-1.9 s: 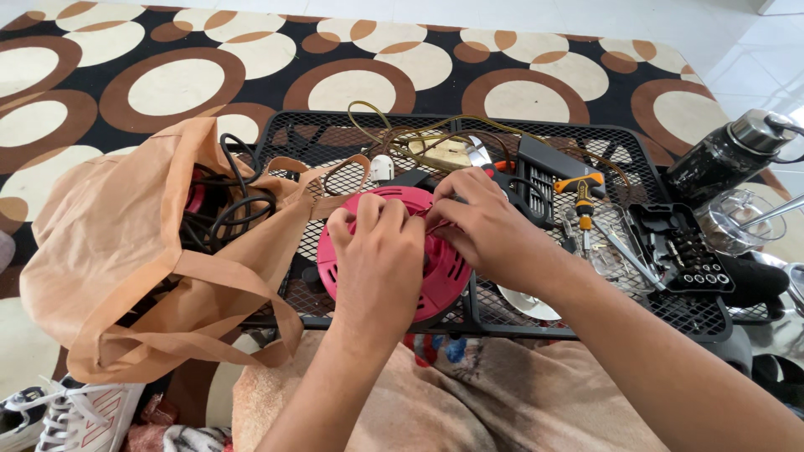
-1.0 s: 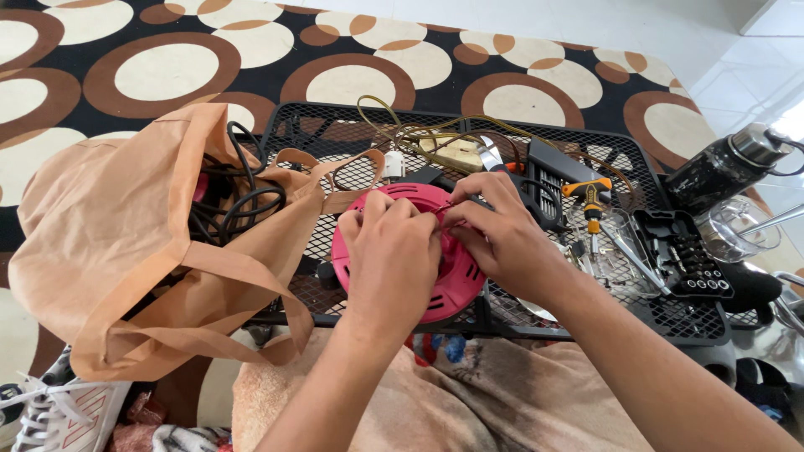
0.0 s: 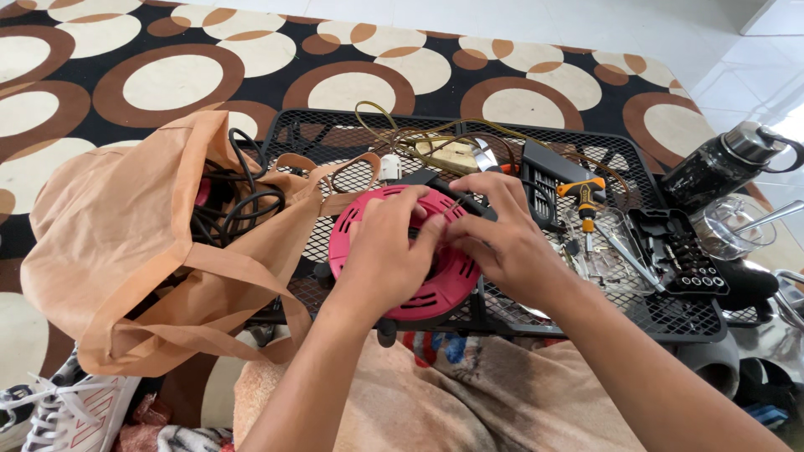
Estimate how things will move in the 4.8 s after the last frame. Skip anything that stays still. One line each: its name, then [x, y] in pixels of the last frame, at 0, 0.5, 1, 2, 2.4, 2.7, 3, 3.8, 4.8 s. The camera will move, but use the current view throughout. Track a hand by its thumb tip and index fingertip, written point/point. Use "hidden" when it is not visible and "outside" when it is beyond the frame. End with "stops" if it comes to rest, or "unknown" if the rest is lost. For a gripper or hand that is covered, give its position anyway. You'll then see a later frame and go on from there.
round white socket plate: [538, 301] [538, 301] [538, 301] [538, 301] [538, 301] [544, 278] [545, 277] [547, 278] [543, 293]
left hand: [442, 222]/[431, 195] [446, 216]/[445, 228] [441, 208]/[436, 229] [432, 201]/[431, 222] [430, 206]/[427, 225] [432, 211]/[432, 224] [432, 209]/[430, 225] [435, 207]/[434, 218] [427, 210]/[439, 209]
right hand: [460, 248]/[454, 235] [462, 258]/[457, 241] [527, 319]/[527, 305] [587, 398]/[582, 322] [532, 247]/[528, 211] [548, 270]/[511, 250] [560, 263]/[526, 238] [560, 330]/[529, 240] [472, 270]/[476, 235]

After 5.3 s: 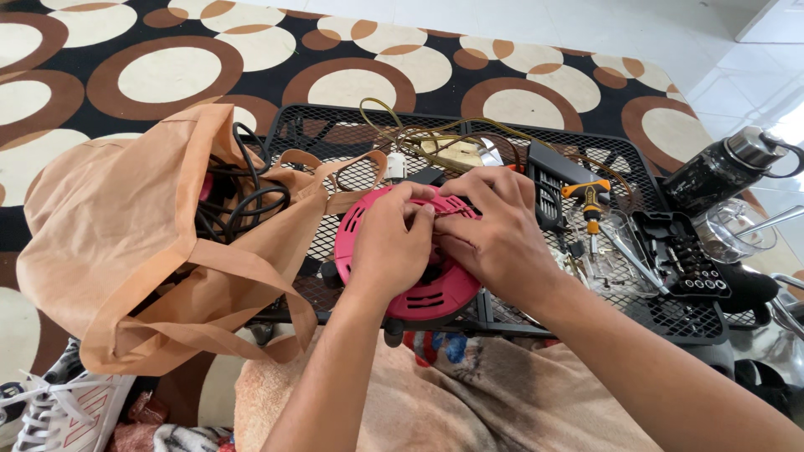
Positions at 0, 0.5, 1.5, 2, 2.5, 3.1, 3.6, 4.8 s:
pink cable reel: [411, 254] [411, 254] [404, 256] [378, 261] [389, 258] [404, 255] stops
round white socket plate: [545, 295] [545, 295] [545, 295] [547, 282] [556, 279] [542, 288] [564, 247] [461, 183]
left hand: [429, 209]/[432, 197] [437, 214]/[440, 210] [428, 212]/[435, 210] [397, 213]/[407, 212] [410, 215]/[420, 212] [435, 217]/[436, 219] [433, 211]/[433, 218] [413, 208]/[409, 205]
right hand: [438, 245]/[436, 226] [439, 254]/[440, 235] [593, 270]/[566, 211] [529, 340]/[500, 248] [535, 331]/[516, 237] [553, 267]/[537, 240] [601, 231]/[582, 199] [498, 181]/[475, 165]

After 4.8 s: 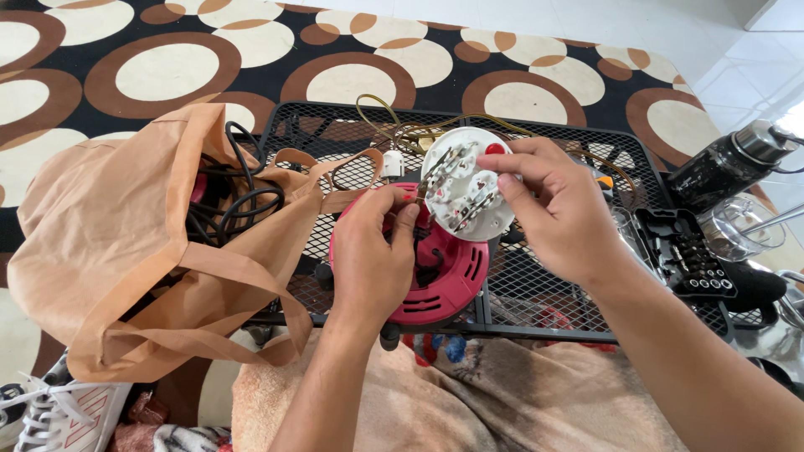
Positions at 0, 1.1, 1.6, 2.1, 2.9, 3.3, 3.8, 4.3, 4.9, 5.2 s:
round white socket plate: [470, 183] [462, 187] [457, 200] [460, 194] [449, 191] [447, 191] stops
left hand: [414, 206]/[410, 203] [409, 208]/[408, 201] [407, 209]/[405, 203] [418, 211]/[415, 203] [417, 208]/[412, 203] [421, 213]/[417, 204] [425, 203]/[420, 201] [425, 195]/[418, 187] stops
right hand: [501, 179]/[478, 162] [489, 189]/[469, 168] [477, 205]/[458, 185] [483, 183]/[467, 164] [456, 191]/[444, 165] [455, 193]/[440, 170] [456, 193]/[442, 170] [462, 185]/[452, 164] stops

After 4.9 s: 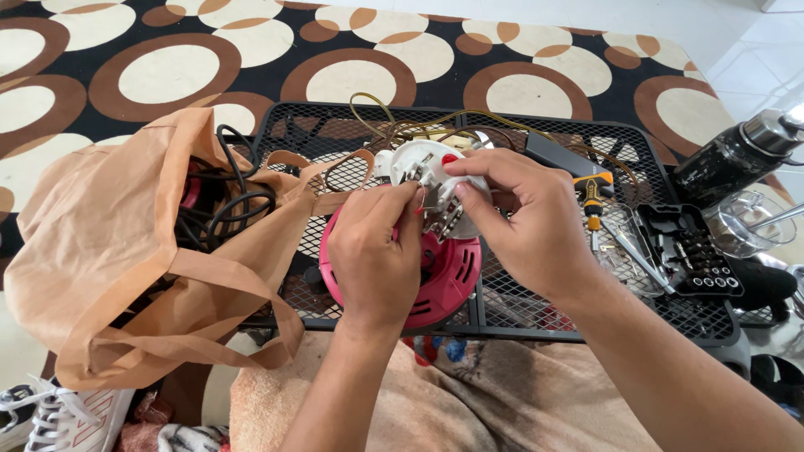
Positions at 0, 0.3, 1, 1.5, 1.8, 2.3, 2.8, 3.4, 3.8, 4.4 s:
round white socket plate: [440, 190] [437, 189] [448, 199] [431, 198] [409, 188] [401, 194] [398, 169] [406, 179] [414, 186] [376, 203]
left hand: [420, 196]/[416, 189] [424, 196]/[417, 191] [431, 191]/[407, 171] [425, 189]/[411, 168] [412, 182]/[385, 163] [412, 189]/[376, 180] [413, 170]/[374, 157] [412, 174]/[405, 155] [443, 222]/[419, 161] [397, 234]/[369, 181]
right hand: [460, 188]/[448, 167] [457, 187]/[446, 167] [465, 167]/[450, 160] [456, 155]/[448, 124] [445, 210]/[454, 166] [438, 200]/[435, 182] [451, 184]/[456, 168] [471, 162]/[476, 153] [463, 173]/[475, 168] [408, 206]/[421, 184]

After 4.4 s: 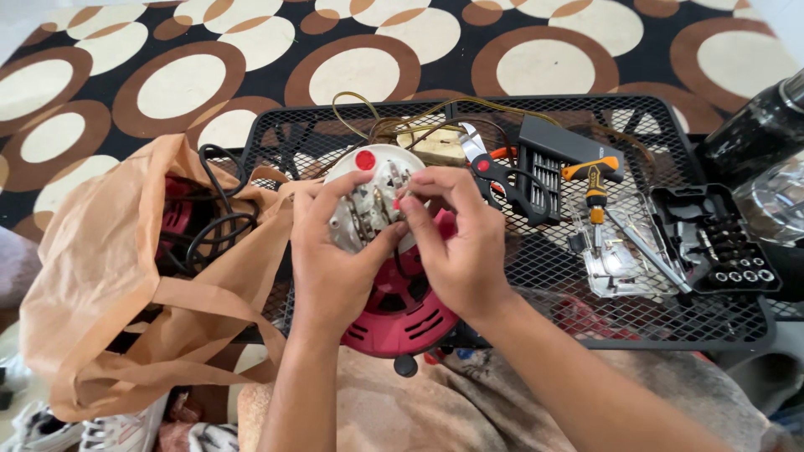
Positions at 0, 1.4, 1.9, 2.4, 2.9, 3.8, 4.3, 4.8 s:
round white socket plate: [377, 200] [405, 197] [398, 189] [401, 193] stops
left hand: [402, 229]/[367, 178] [390, 209]/[390, 171] [391, 204]/[397, 184] [424, 216]/[408, 207] [432, 220]/[413, 213] [433, 225]/[419, 215] stops
right hand: [410, 200]/[421, 176] [449, 204]/[455, 187] [441, 203]/[446, 184] [444, 202]/[452, 182] [452, 198]/[461, 180] [457, 197]/[470, 180] [461, 199]/[474, 185] [453, 201]/[462, 188]

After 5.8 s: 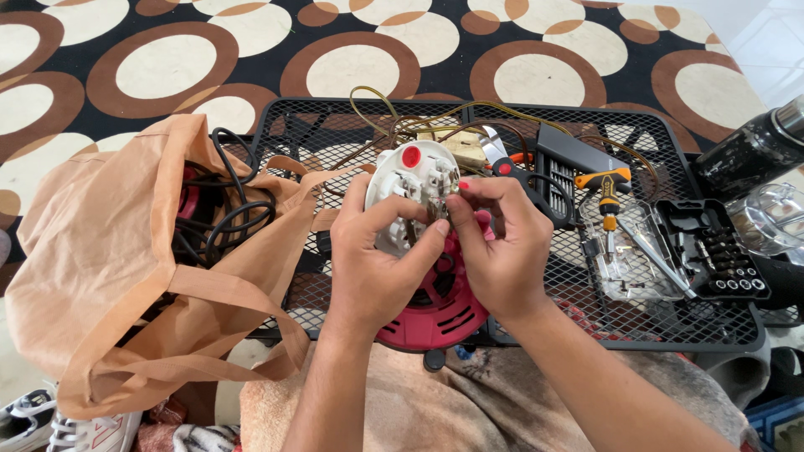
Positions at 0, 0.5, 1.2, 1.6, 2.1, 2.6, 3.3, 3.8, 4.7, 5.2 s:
round white socket plate: [412, 196] [415, 198] [416, 199] [411, 195] [405, 194] [400, 191] [407, 181] [404, 168] [400, 179] [372, 194]
left hand: [443, 228]/[425, 219] [445, 228]/[428, 221] [445, 229]/[428, 223] [439, 222]/[422, 213] [425, 200]/[418, 172] [392, 187]/[403, 154] [404, 197]/[409, 176] [396, 198]/[425, 193] [438, 212]/[425, 194] [399, 210]/[378, 204]
right hand: [452, 199]/[466, 187] [449, 201]/[461, 189] [449, 199]/[461, 190] [455, 199]/[469, 180] [444, 214]/[461, 166] [444, 214]/[456, 202] [425, 223]/[437, 203] [446, 204]/[448, 197] [454, 199]/[444, 193] [680, 272]/[693, 252]

